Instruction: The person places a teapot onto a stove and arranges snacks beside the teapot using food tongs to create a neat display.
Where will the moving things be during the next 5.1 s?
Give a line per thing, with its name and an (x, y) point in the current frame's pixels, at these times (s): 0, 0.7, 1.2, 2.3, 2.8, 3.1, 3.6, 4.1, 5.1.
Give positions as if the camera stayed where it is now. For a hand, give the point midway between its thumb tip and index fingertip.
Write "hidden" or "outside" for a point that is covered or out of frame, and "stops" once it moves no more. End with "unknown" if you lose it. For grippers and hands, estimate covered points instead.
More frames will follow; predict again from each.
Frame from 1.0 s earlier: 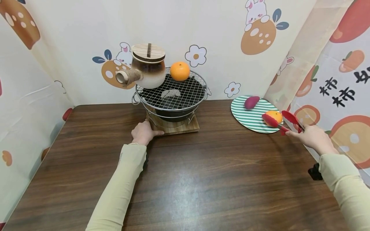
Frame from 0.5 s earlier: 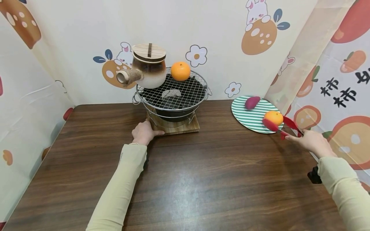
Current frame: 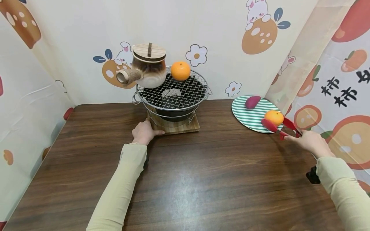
red-tipped metal tongs: (291, 132) (290, 131) (289, 125) (270, 108) (259, 101) (251, 98) (239, 94) (228, 94) (221, 95)
orange: (274, 118) (274, 117) (273, 111) (250, 89) (237, 81) (229, 78) (217, 75) (205, 76) (197, 79)
right hand: (295, 136) (294, 137) (293, 130) (272, 107) (261, 102) (253, 99) (242, 95) (231, 95) (224, 98)

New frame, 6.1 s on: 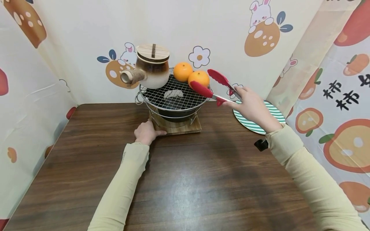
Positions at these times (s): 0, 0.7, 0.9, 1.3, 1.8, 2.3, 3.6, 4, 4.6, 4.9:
red-tipped metal tongs: (224, 92) (242, 90) (248, 92) (258, 97) (265, 104) (270, 108) (264, 117) (265, 118) (268, 118) (270, 117)
right hand: (229, 95) (245, 94) (251, 96) (260, 103) (266, 109) (273, 107) (266, 121) (266, 125) (269, 125) (271, 125)

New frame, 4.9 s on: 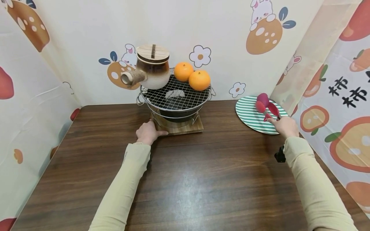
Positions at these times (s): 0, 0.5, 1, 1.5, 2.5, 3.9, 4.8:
red-tipped metal tongs: (273, 116) (276, 112) (270, 103) (257, 96) (231, 93) (209, 107) (216, 97)
purple sweet potato: (262, 101) (264, 93) (254, 81) (238, 72) (206, 67) (183, 91) (181, 92)
right hand: (274, 124) (277, 117) (270, 107) (259, 102) (238, 98) (218, 111) (225, 103)

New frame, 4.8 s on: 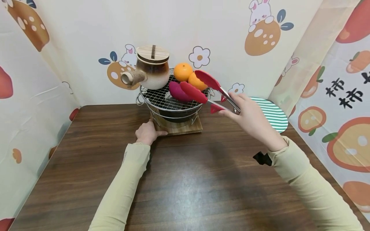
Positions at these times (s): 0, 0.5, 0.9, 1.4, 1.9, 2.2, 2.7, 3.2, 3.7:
red-tipped metal tongs: (216, 97) (231, 93) (243, 97) (244, 105) (240, 109) (237, 111) (229, 114) (226, 116) (226, 115)
right hand: (224, 103) (235, 99) (246, 102) (247, 112) (243, 115) (240, 118) (232, 120) stops

